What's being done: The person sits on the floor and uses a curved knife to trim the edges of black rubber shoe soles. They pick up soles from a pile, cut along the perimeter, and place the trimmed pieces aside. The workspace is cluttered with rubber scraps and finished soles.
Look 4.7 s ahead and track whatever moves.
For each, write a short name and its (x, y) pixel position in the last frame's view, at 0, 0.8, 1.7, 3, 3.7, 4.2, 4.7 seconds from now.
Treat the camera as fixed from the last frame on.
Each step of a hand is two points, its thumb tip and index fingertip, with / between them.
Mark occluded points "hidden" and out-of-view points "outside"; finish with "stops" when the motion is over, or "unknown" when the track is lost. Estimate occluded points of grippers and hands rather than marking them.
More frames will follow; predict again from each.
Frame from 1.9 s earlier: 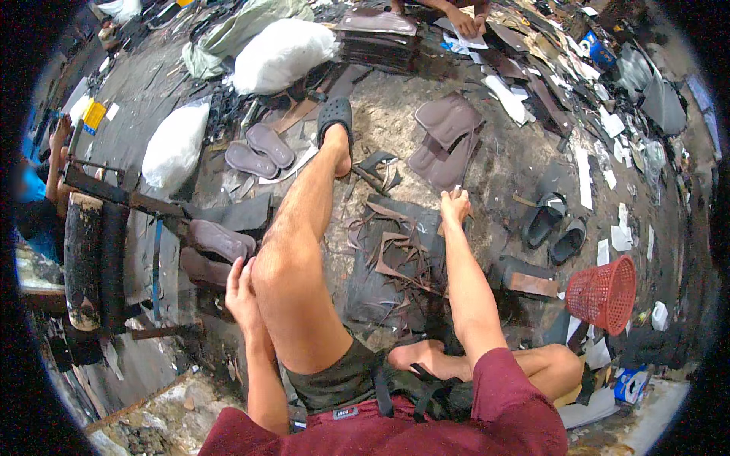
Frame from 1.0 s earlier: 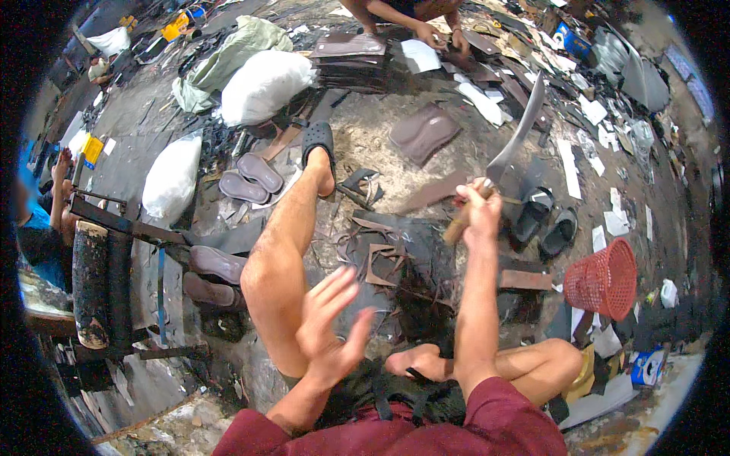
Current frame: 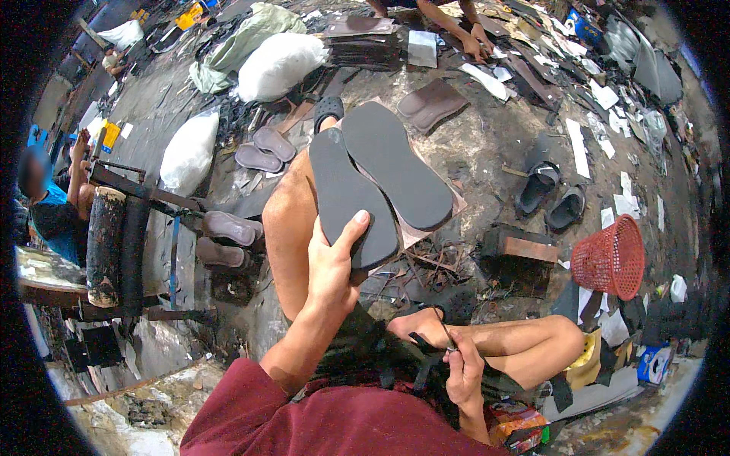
curved knife with wooden handle: (445, 331) (368, 217) (318, 185) (297, 266) (458, 164) (425, 276) (355, 215)
black and brown rubber sole: (348, 199) (346, 228) (362, 305) (333, 331) (402, 200) (358, 206) (348, 230)
black and brown rubber sole: (397, 165) (399, 207) hidden hidden hidden hidden hidden
left hand: (362, 215)/(350, 204) (366, 265)/(346, 238) (344, 242)/(349, 225) (363, 303)/(368, 285) (422, 222)/(419, 206) (379, 229)/(378, 205) (364, 276)/(369, 242)
right hand: (453, 351)/(451, 334) (410, 282)/(409, 261) (391, 262)/(389, 229) (382, 260)/(361, 253) (473, 280)/(481, 247) (448, 333)/(453, 313) (405, 283)/(407, 252)

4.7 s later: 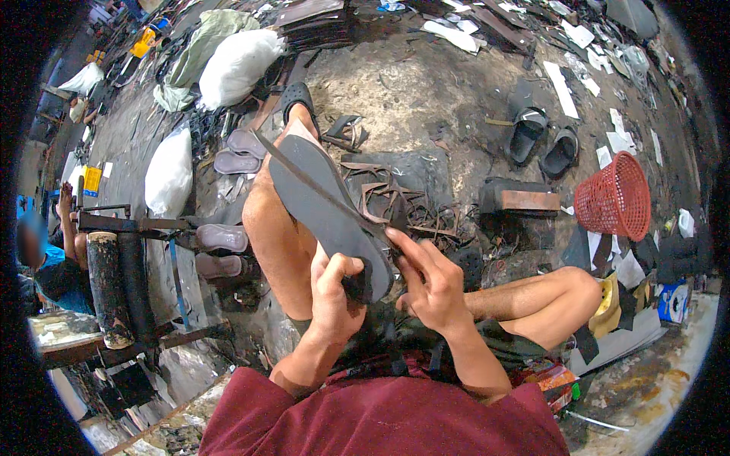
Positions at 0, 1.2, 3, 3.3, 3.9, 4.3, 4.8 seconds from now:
curved knife with wooden handle: (331, 199) hidden (348, 128) (405, 230) (307, 209) (434, 146) (506, 83)
black and brown rubber sole: (328, 217) (344, 257) (314, 224) (335, 209) (332, 233) (391, 268) (404, 178)
left hand: (351, 262)/(351, 225) (367, 277)/(346, 238) (344, 268)/(341, 208) (340, 220)/(355, 203) (362, 272)/(355, 244) (373, 237)/(365, 213) (384, 262)/(380, 233)
right hand: (399, 261)/(393, 228) (358, 195)/(343, 170) (450, 268)/(443, 224) (467, 299)/(462, 272) (393, 248)/(378, 222) (412, 241)/(409, 230) (454, 181)/(448, 162)

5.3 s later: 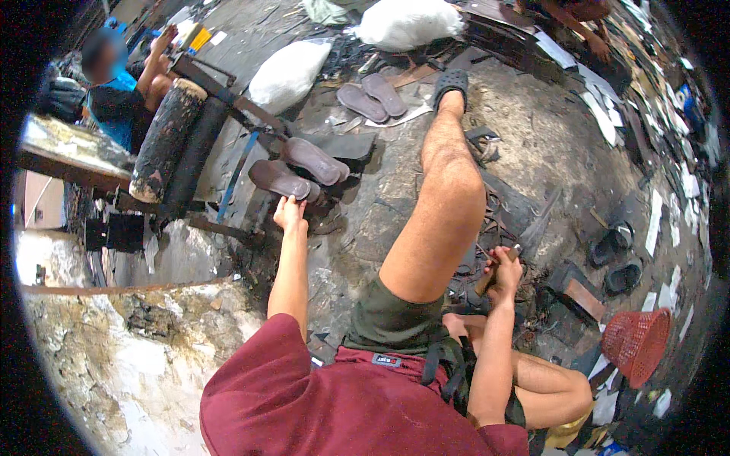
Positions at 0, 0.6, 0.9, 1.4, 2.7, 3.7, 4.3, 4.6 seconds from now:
curved knife with wooden handle: (534, 228) (533, 211) (612, 243) (538, 327) (409, 210) (509, 292) (472, 286) (468, 232)
black and brown rubber sole: (485, 277) (493, 228) (548, 269) (479, 283) (429, 289) (489, 224) (448, 223) (452, 229)
left hand: (295, 194)/(286, 193) (338, 191)/(330, 176) (494, 206)/(505, 178) (478, 216)/(483, 199) (450, 263)/(454, 253) (503, 230)/(494, 210) (452, 232)/(453, 229) (459, 248)/(454, 230)
right hand: (498, 247)/(500, 247) (484, 250)/(497, 244) (541, 329)/(528, 289) (527, 326)/(544, 306) (508, 259)/(492, 231) (504, 358)/(518, 337) (500, 346)/(507, 325) (495, 308)/(500, 284)

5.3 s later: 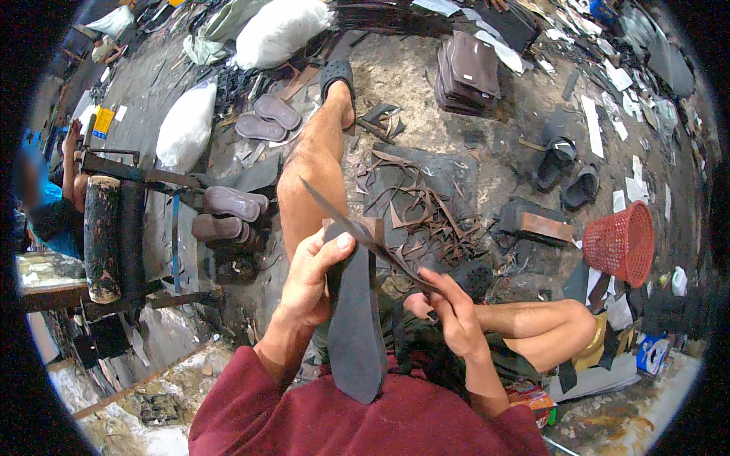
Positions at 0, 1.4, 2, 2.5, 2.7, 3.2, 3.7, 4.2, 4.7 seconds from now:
curved knife with wooden handle: (365, 237) (444, 168) (389, 225) (400, 252) (375, 196) (489, 118) (583, 163) (649, 234) (592, 242)
black and brown rubber sole: (354, 310) (414, 170) (375, 204) (353, 205) (358, 202) (397, 234) (263, 148) (230, 202) hidden
left hand: (344, 237)/(358, 229) (438, 182)/(444, 173) (404, 246)/(393, 228) (385, 250)/(377, 231) (394, 246)/(384, 226) (348, 262)/(424, 270) (282, 225)/(283, 206) (253, 203)/(259, 203) (379, 64)/(381, 51)
right hand: (430, 303)/(420, 277) (482, 281)/(494, 248) (461, 295)/(455, 266) (455, 307)/(450, 288) (422, 268)/(421, 238) (432, 196)/(454, 158) (542, 202)/(538, 175) (630, 273)/(628, 258) (559, 254)/(557, 252)

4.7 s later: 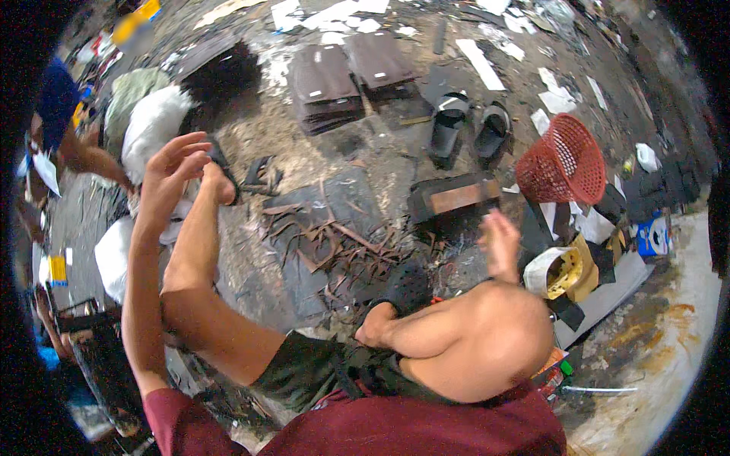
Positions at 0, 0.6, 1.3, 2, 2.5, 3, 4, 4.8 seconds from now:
curved knife with wooden handle: (518, 189) (479, 210) (485, 247) (463, 204) (490, 200) (455, 249) (489, 175) (457, 174)
stack of brown sole sheets: (325, 87) (325, 87) (325, 87) (325, 87) (325, 87) (325, 87) (329, 81) (294, 158)
left hand: (200, 154)/(202, 136) (308, 92)/(281, 103) (428, 226)/(430, 197) (433, 223)/(428, 195) (432, 223)/(429, 195) (437, 223)/(431, 194) (325, 85)/(292, 104) (310, 181)/(295, 158)
right hand: (491, 215)/(490, 213) (481, 260)/(482, 262) (483, 283)/(484, 286) (471, 249)/(473, 249) (484, 242)/(497, 230) (466, 293)/(475, 267) (468, 217)/(483, 202) (600, 250)/(618, 239)

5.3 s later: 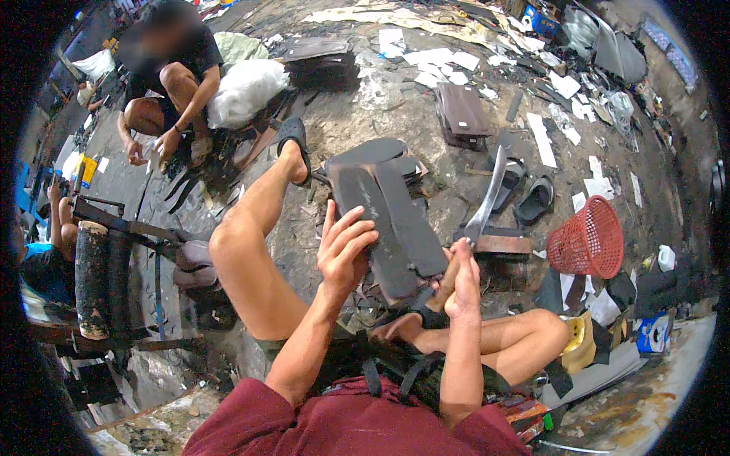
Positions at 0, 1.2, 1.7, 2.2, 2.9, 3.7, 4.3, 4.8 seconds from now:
curved knife with wooden handle: (485, 207) (417, 334) (384, 302) (344, 239) (340, 217) (299, 271) (269, 271) (404, 253)
black rubber sole with white marking: (367, 234) (309, 227) (306, 223) (313, 229) (311, 236) (302, 318) (318, 334) (348, 229)
plain black rubber sole with brown backing: (411, 219) (361, 206) (356, 197) (365, 209) (374, 220) (392, 301) (399, 308) (391, 312)
left hand: (362, 228)/(366, 225) (318, 237)/(319, 230) (317, 238)/(317, 230) (324, 249)/(323, 239) (323, 269)/(321, 253) (300, 288)/(309, 280) (322, 298)/(338, 283) (335, 237)/(354, 228)
right hand: (463, 241)/(456, 246) (442, 372)/(436, 355) (416, 348)/(413, 331) (373, 290)/(371, 274) (371, 237)/(369, 224) (383, 309)/(372, 287) (370, 276)/(344, 253) (423, 319)/(423, 286)

